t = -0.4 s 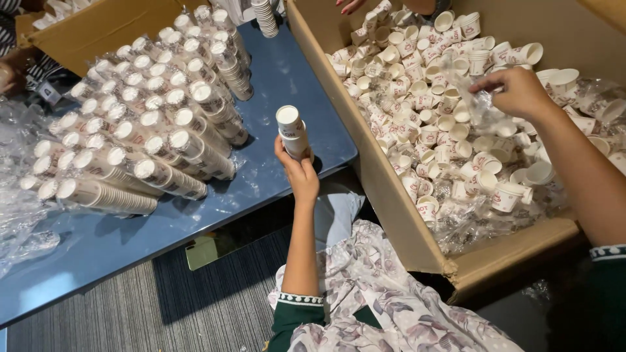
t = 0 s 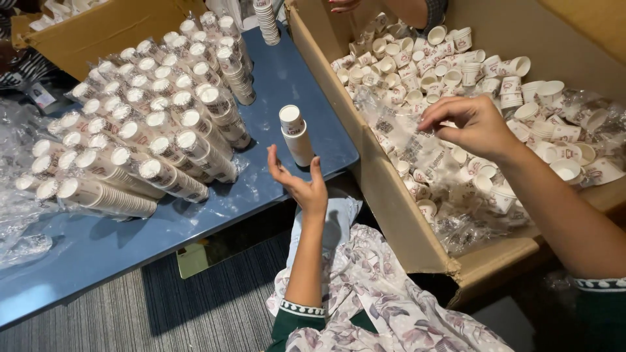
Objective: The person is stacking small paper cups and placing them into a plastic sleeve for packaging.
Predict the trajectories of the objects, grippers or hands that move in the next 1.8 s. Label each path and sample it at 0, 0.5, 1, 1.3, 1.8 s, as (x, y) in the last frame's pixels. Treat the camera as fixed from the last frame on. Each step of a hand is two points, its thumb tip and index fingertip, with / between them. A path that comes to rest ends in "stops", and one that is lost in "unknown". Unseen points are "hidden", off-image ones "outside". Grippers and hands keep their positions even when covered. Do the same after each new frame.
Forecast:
clear plastic sleeve: (407, 140) (390, 129) (372, 154) (370, 159) (321, 144)
left hand: (317, 155)/(269, 153) (360, 167)/(374, 163) (386, 172)/(409, 169) (345, 163)/(401, 168) (363, 165)/(362, 153)
right hand: (438, 130)/(425, 124) (417, 132)/(409, 129) (406, 164)/(399, 161) (405, 166)/(395, 165) (398, 141)/(386, 131)

